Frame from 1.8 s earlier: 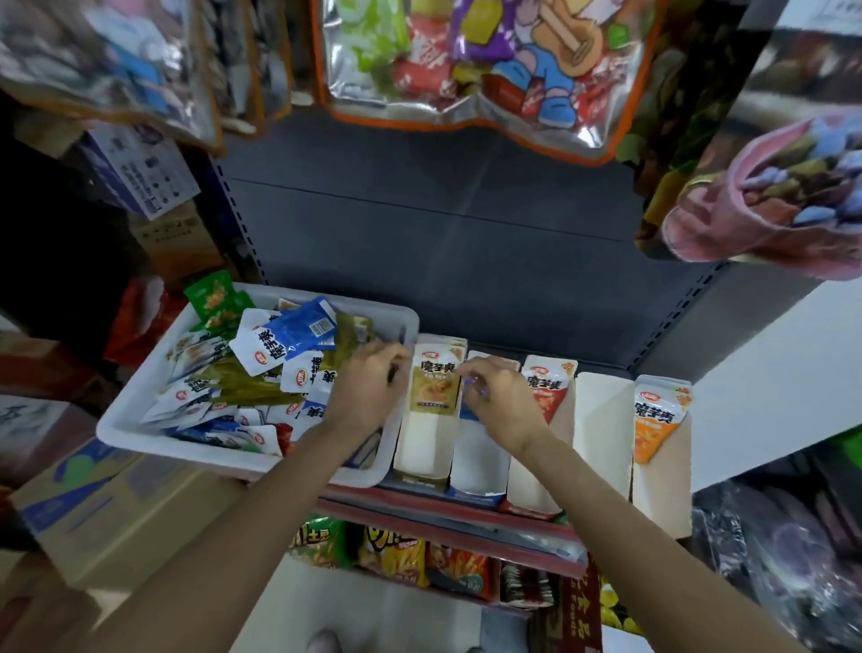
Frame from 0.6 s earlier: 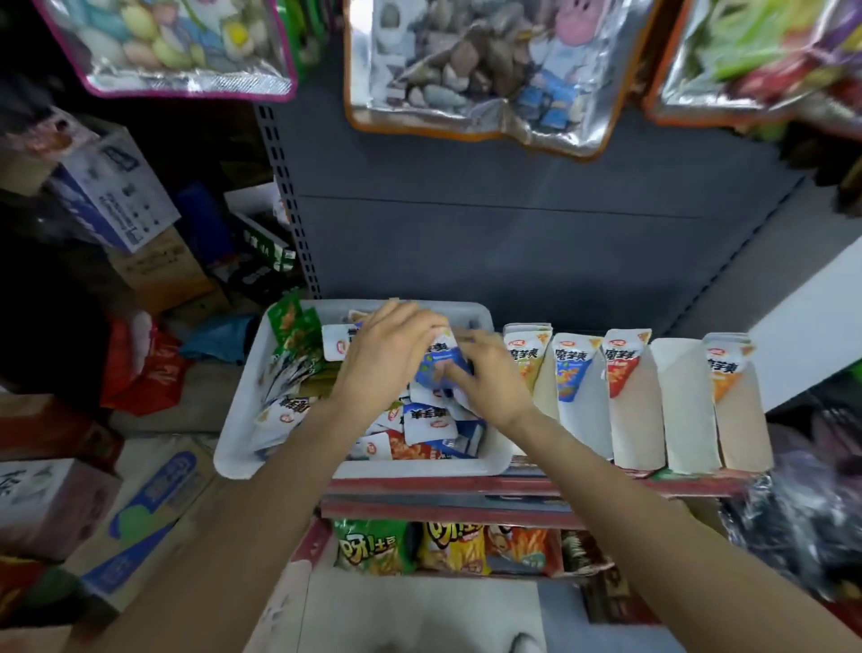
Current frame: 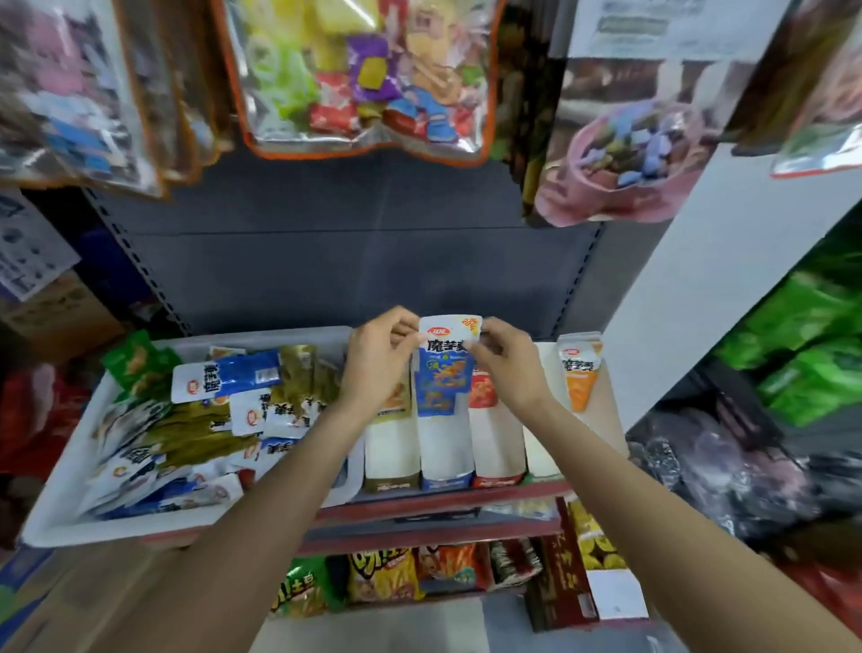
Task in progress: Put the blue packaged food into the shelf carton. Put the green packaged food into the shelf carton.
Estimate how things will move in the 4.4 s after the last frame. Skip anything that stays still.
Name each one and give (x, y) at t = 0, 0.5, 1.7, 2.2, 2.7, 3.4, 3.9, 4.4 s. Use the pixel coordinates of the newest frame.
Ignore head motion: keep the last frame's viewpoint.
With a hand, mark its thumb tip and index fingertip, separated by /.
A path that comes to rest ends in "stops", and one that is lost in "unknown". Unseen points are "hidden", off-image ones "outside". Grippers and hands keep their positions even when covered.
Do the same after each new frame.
blue snack packet: (446, 355) (440, 374) (431, 379) stops
green snack packet: (132, 361) (132, 361) (132, 361) (122, 359) (111, 357) (363, 333) (571, 324) (538, 367)
left hand: (421, 332)/(418, 330) (414, 349)/(413, 323) (212, 426)/(203, 393) (160, 388)/(89, 358) (84, 361)/(91, 366) (316, 346)/(326, 355) (504, 341)/(500, 308) (497, 360)/(499, 320)
right hand: (467, 343)/(468, 345) (456, 341)/(455, 335) (278, 425)/(272, 388) (181, 435)/(192, 385) (172, 410)/(188, 377) (391, 337)/(399, 322) (590, 295)/(600, 304) (542, 347)/(538, 349)

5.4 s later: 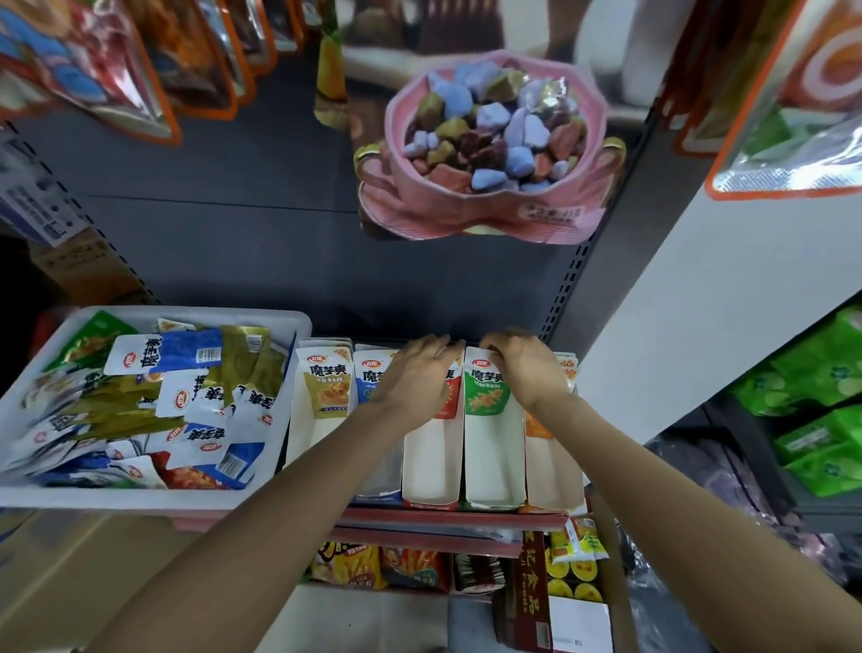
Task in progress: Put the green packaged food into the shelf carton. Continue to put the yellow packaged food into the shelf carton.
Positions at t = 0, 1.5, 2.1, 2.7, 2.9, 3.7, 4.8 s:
yellow snack packet: hidden hidden (191, 365) (279, 337) (301, 363) (306, 391) (260, 410)
left hand: (449, 371)/(462, 325) (186, 409)/(188, 367) (179, 398)/(192, 348) (265, 384)/(261, 357) (291, 417)/(290, 374) (292, 414)/(287, 367) (196, 414)/(200, 369)
right hand: (496, 351)/(483, 350) (227, 416)/(244, 403) (203, 377)/(213, 376) (307, 309)/(313, 311) (318, 330)/(318, 325) (328, 387)/(308, 354) (251, 337)/(249, 336)

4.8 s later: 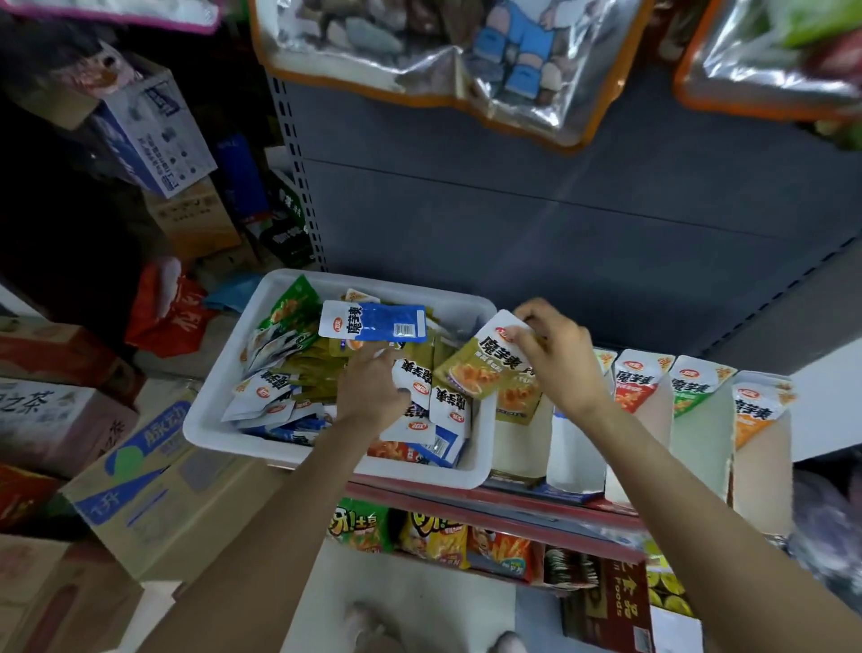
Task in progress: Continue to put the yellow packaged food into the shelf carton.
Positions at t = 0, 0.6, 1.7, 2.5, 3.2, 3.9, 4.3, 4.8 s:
yellow snack packet: (485, 357) (535, 376) (521, 376) (527, 364) hidden hidden hidden hidden
yellow snack packet: hidden hidden (452, 358) (454, 339) (540, 372) (521, 395) stops
yellow snack packet: hidden hidden hidden hidden hidden hidden (441, 349) (520, 343)
left hand: (404, 389)/(403, 345) (502, 404)/(485, 355) (483, 391)/(482, 372) (430, 327)/(428, 329) (525, 329)/(539, 319) (461, 374)/(477, 345) (440, 389)/(446, 369) (516, 337)/(515, 330)
right hand: (509, 325)/(511, 324) (550, 342)/(547, 341) (508, 385)/(494, 363) (506, 396)/(496, 363) (550, 413)/(540, 412) (540, 402)/(545, 384) (545, 406)/(548, 384) (550, 408)/(550, 380)

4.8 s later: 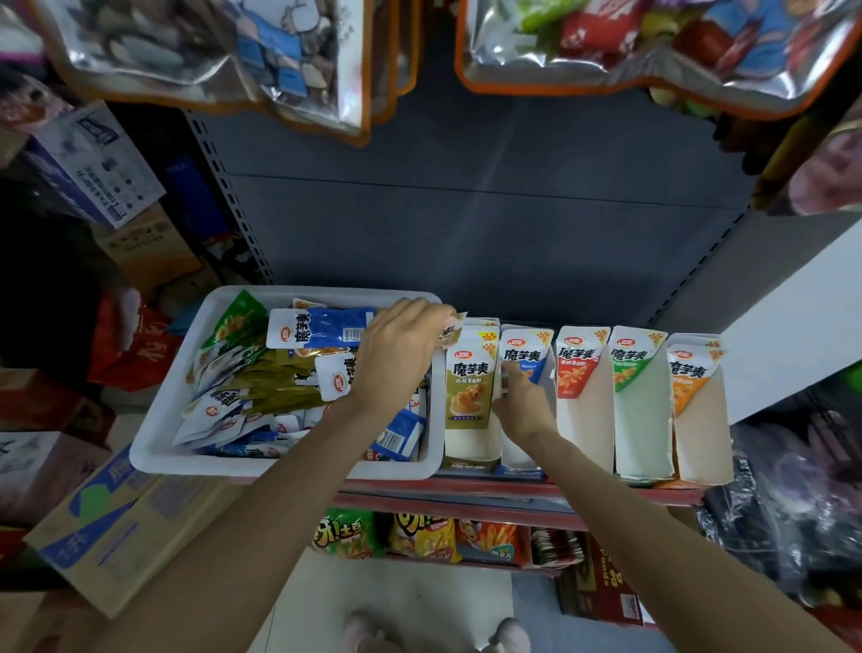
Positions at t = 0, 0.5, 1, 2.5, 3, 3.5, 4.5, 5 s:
yellow snack packet: (469, 384) (485, 396) (466, 404) (471, 391) (470, 398) (471, 398) hidden hidden
yellow snack packet: (450, 331) (474, 345) (454, 337) hidden hidden hidden hidden hidden
yellow snack packet: hidden hidden hidden hidden (389, 369) (413, 335) (476, 405) (482, 387)
left hand: (444, 326)/(446, 319) (476, 315)/(475, 312) (452, 304)/(453, 304) (441, 350)/(454, 328) (356, 397)/(367, 346) (405, 323)/(391, 310) (479, 375)/(488, 344) (466, 362)/(491, 318)
right hand: (498, 392)/(498, 364) (503, 389)/(501, 363) (476, 404)/(482, 344) (497, 354)/(498, 353) (486, 378)/(502, 361) (488, 369)/(500, 374) (502, 380)/(502, 386) (501, 413)/(495, 389)

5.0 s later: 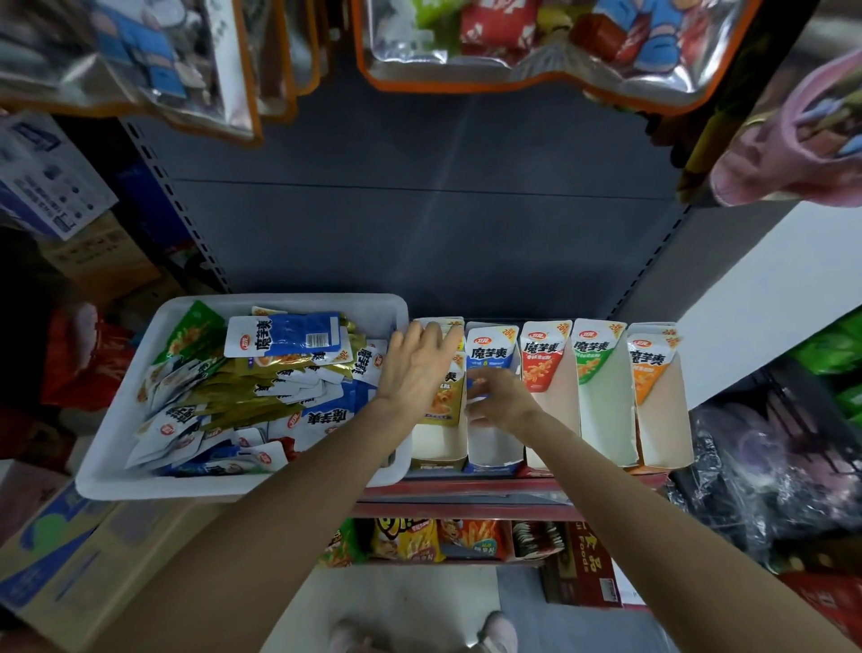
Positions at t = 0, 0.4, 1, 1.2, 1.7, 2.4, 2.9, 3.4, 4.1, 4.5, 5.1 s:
yellow snack packet: (446, 388) (441, 392) (426, 383) (426, 383) (426, 383) (426, 383) hidden hidden hidden hidden hidden
yellow snack packet: hidden hidden hidden hidden (311, 367) (457, 348) (432, 390) (432, 391) (427, 397) stops
yellow snack packet: hidden hidden hidden hidden hidden hidden hidden hidden hidden (257, 378) (306, 337)
left hand: (431, 363)/(453, 317) (420, 360)/(427, 319) (322, 378)/(311, 334) (304, 390)/(299, 343) (300, 395)/(291, 343) (408, 387)/(390, 354) (411, 402)/(395, 363) (412, 400)/(394, 362) (246, 367)/(250, 346) (264, 383)/(254, 343) (303, 367)/(310, 336)
right hand: (468, 412)/(462, 388) (454, 390)/(464, 356) (347, 392)/(346, 349) (343, 387)/(360, 338) (345, 382)/(348, 376) (458, 311)/(463, 310) (422, 346)/(422, 352) (454, 357)/(431, 347) (312, 363)/(311, 325) (299, 369)/(311, 323) (368, 307)/(363, 312)

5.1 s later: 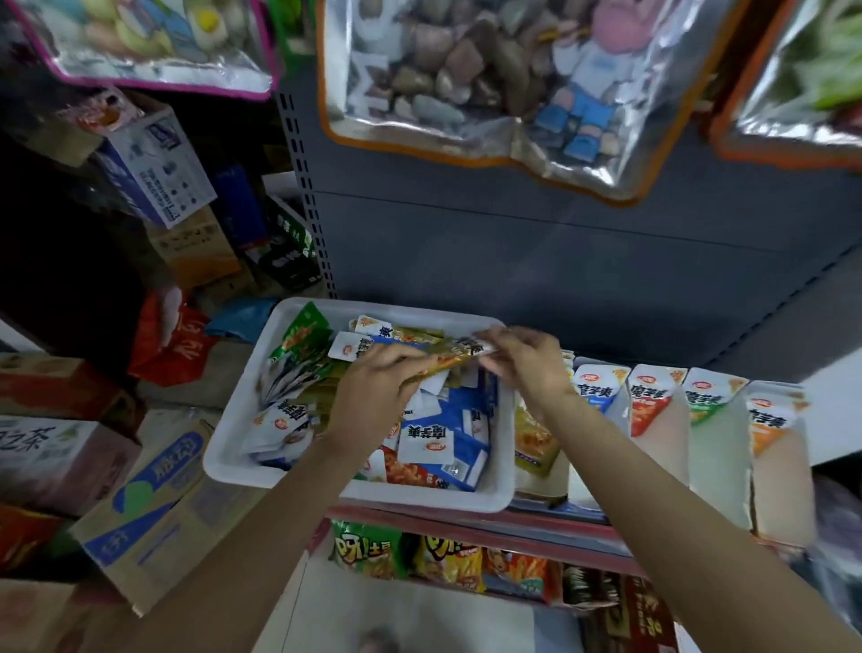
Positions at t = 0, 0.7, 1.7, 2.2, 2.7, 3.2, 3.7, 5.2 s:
yellow snack packet: (447, 357) (588, 399) (547, 433) (547, 433) (547, 433) (547, 433) hidden hidden
yellow snack packet: hidden hidden hidden (389, 385) (449, 353) (589, 380) (544, 444) (545, 420)
left hand: (420, 382)/(432, 354) (514, 443)/(496, 384) (418, 390)/(418, 367) (369, 407)/(359, 364) (420, 371)/(411, 358) (518, 434)/(495, 371) (519, 439)/(503, 373) (365, 381)/(373, 366)
right hand: (491, 332)/(483, 336) (595, 365)/(582, 355) (469, 394)/(458, 365) (447, 380)/(433, 356) (503, 322)/(494, 329) (609, 353)/(614, 354) (559, 409)/(554, 400) (432, 379)/(432, 385)

